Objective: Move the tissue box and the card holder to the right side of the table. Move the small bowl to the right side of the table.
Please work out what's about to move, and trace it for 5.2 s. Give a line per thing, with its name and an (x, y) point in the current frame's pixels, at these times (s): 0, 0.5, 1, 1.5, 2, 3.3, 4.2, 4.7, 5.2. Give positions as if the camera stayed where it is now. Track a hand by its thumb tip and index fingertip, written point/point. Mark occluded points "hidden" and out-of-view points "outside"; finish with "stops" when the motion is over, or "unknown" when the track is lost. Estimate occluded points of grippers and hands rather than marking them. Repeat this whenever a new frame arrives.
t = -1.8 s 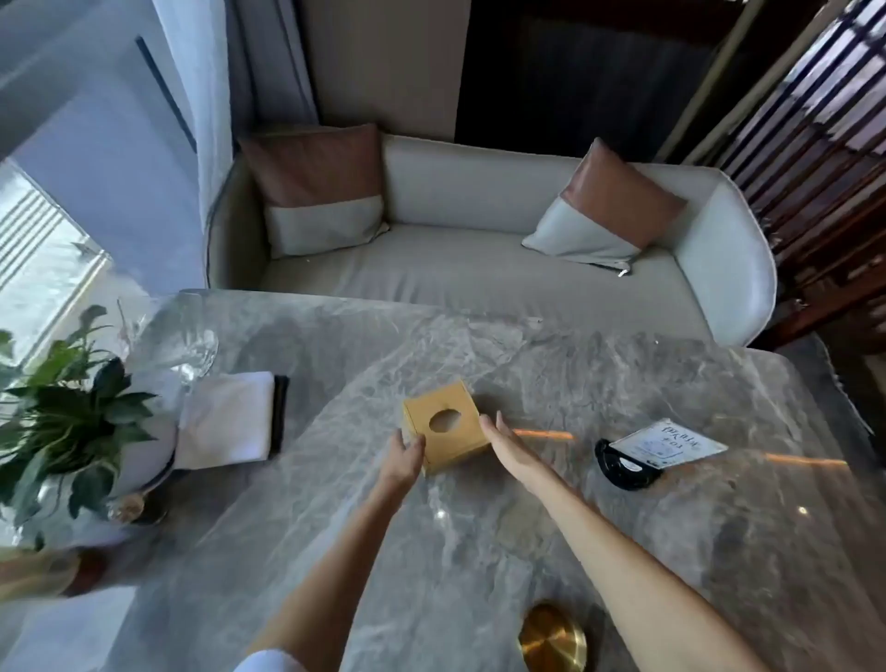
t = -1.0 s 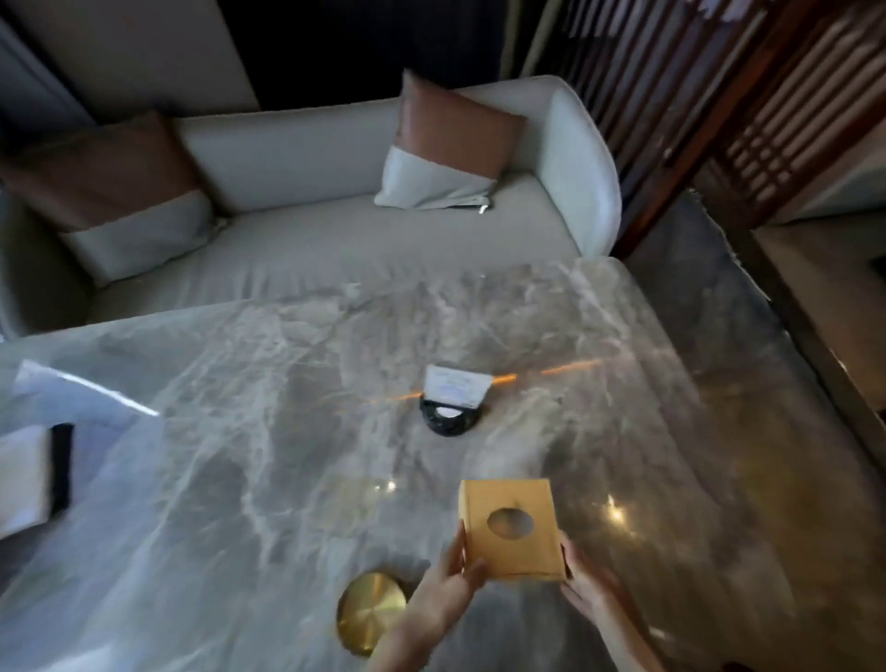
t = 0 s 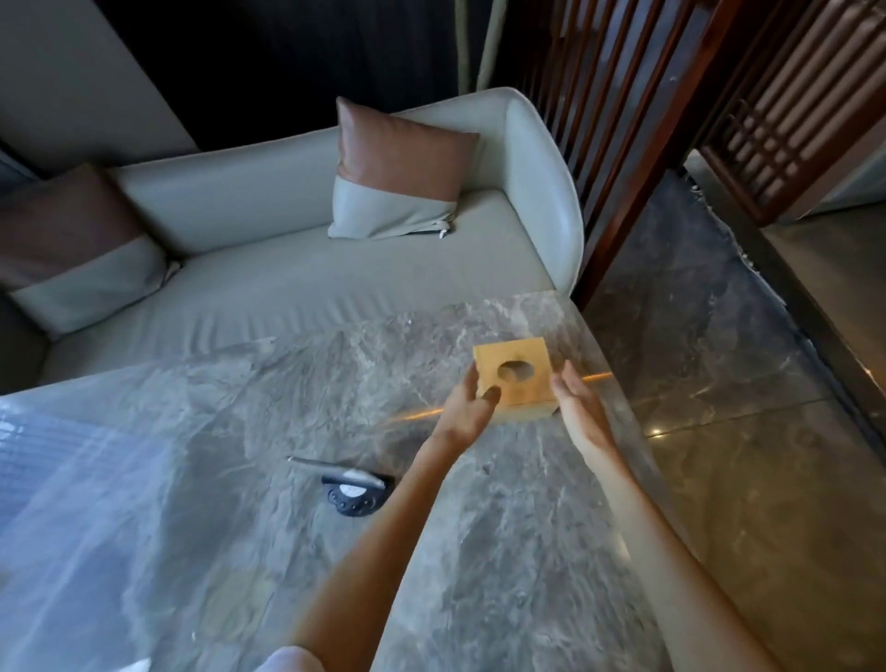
card holder with black base: (346, 482) (344, 482) (345, 482) (374, 490) (533, 472) stops
small gold bowl: outside outside hidden hidden hidden outside (542, 615) (563, 620) (563, 620)
left hand: (502, 389)/(493, 359) (285, 501)/(304, 464) (319, 536)/(334, 513) (348, 530)/(365, 492) (510, 507)/(521, 468) outside (513, 644)/(522, 647) (509, 652)/(504, 603) outside
right hand: (553, 373)/(563, 360) (362, 491)/(370, 459) (357, 476)/(352, 469) (392, 484)/(393, 472) (569, 470)/(560, 463) outside (570, 651)/(563, 624) (608, 669)/outside outside

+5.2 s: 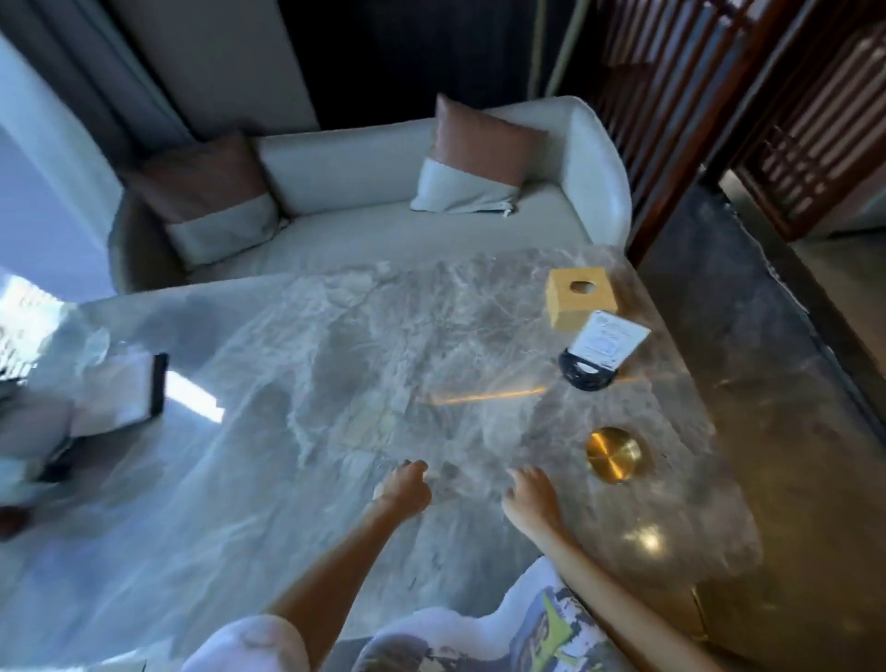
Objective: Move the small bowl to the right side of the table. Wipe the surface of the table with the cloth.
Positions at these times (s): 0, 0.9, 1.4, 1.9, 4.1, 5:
white cloth: (113, 394) (113, 394) (113, 394) (117, 388) (400, 406) (351, 415)
left hand: (416, 487)/(425, 469) (229, 493)/(232, 477) (76, 411)/(84, 405) (97, 378)/(80, 376) (245, 463)/(237, 441) (246, 465)/(237, 439)
right hand: (511, 494)/(508, 475) (337, 472)/(358, 442) (151, 418)/(177, 393) (124, 414)/(134, 392) (408, 386)/(418, 368) (320, 427)/(317, 406)

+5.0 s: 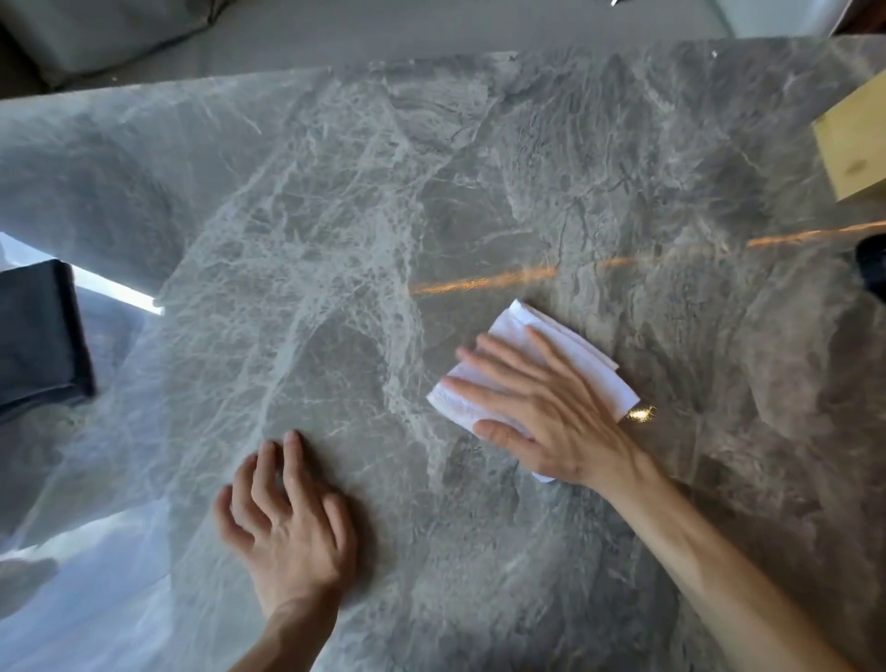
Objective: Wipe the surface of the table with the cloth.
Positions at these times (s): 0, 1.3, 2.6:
white cloth: (533, 388) (545, 442) (481, 558)
right hand: (479, 420)/(451, 372) (543, 479)/(527, 429) (495, 588)/(468, 557)

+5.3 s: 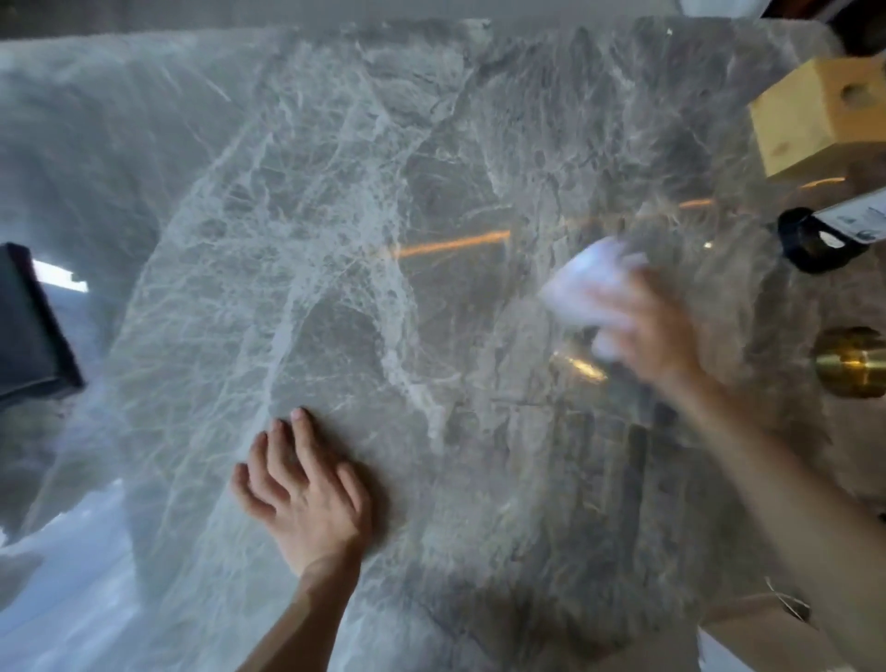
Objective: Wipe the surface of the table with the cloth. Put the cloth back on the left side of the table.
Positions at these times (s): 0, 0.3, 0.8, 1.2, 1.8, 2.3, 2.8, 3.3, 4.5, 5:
white cloth: hidden (426, 412) (511, 244) (436, 326) (518, 338) (580, 322) (632, 330) (707, 420) outside hidden

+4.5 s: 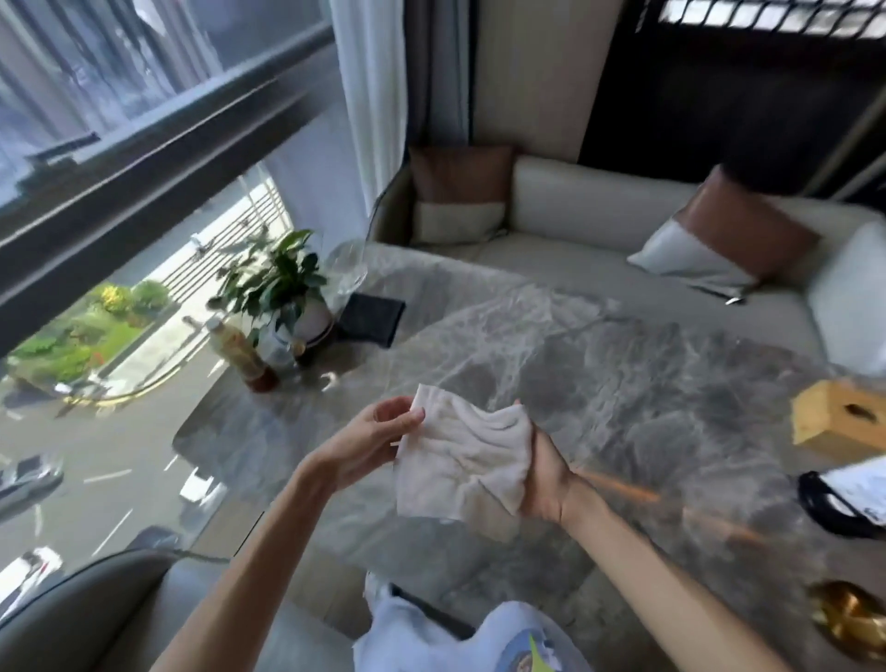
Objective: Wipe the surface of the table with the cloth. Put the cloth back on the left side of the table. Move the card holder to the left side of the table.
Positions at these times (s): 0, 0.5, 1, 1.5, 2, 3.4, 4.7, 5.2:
white cloth: (464, 461) (506, 334) (392, 272) (361, 245) (366, 302) (365, 315) stops
left hand: (426, 414)/(436, 413) (483, 299)/(481, 288) (357, 260)/(372, 243) (320, 258)/(341, 251) (338, 311)/(349, 309) (314, 344)/(330, 340) (652, 475)/(643, 462) (794, 492)/(783, 487)
right hand: (485, 406)/(445, 424) (560, 299)/(552, 287) (428, 255)/(423, 243) (380, 264)/(373, 257) (390, 314)/(387, 314) (363, 314)/(374, 312) (785, 555)/(795, 547) outside

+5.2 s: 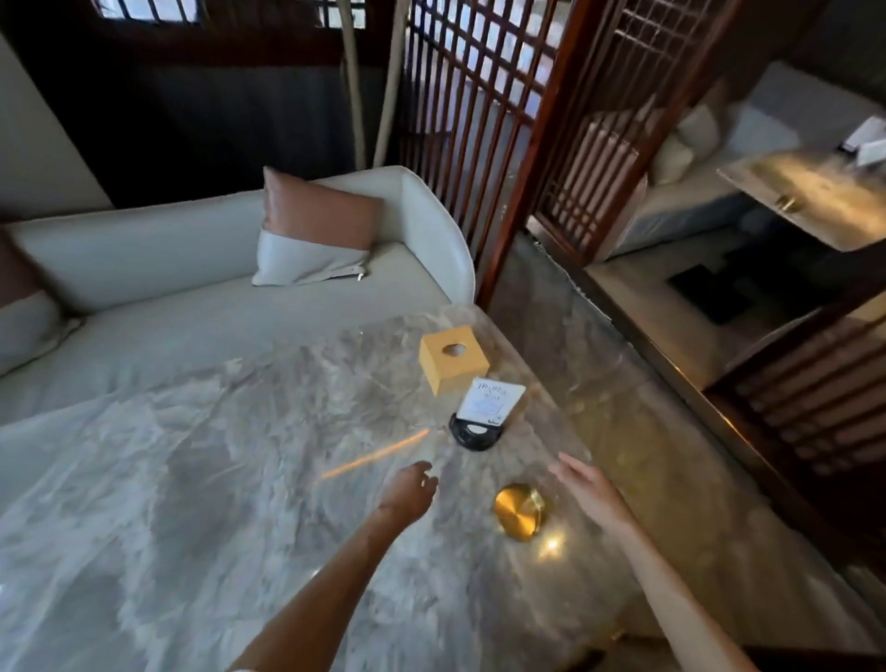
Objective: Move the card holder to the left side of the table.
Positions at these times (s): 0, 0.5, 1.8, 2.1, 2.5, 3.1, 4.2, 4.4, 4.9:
card holder with black base: (485, 413) (491, 405) (350, 576) (307, 657) (326, 654) (297, 644) outside outside outside
left hand: (430, 479)/(426, 472) (466, 433)/(471, 426) (280, 592)/(297, 598) outside outside outside outside outside outside
right hand: (554, 472)/(557, 462) (509, 403)/(498, 375) (410, 575)/(394, 583) (373, 640)/(355, 651) (390, 627)/(374, 633) (365, 620)/(351, 632) outside outside outside

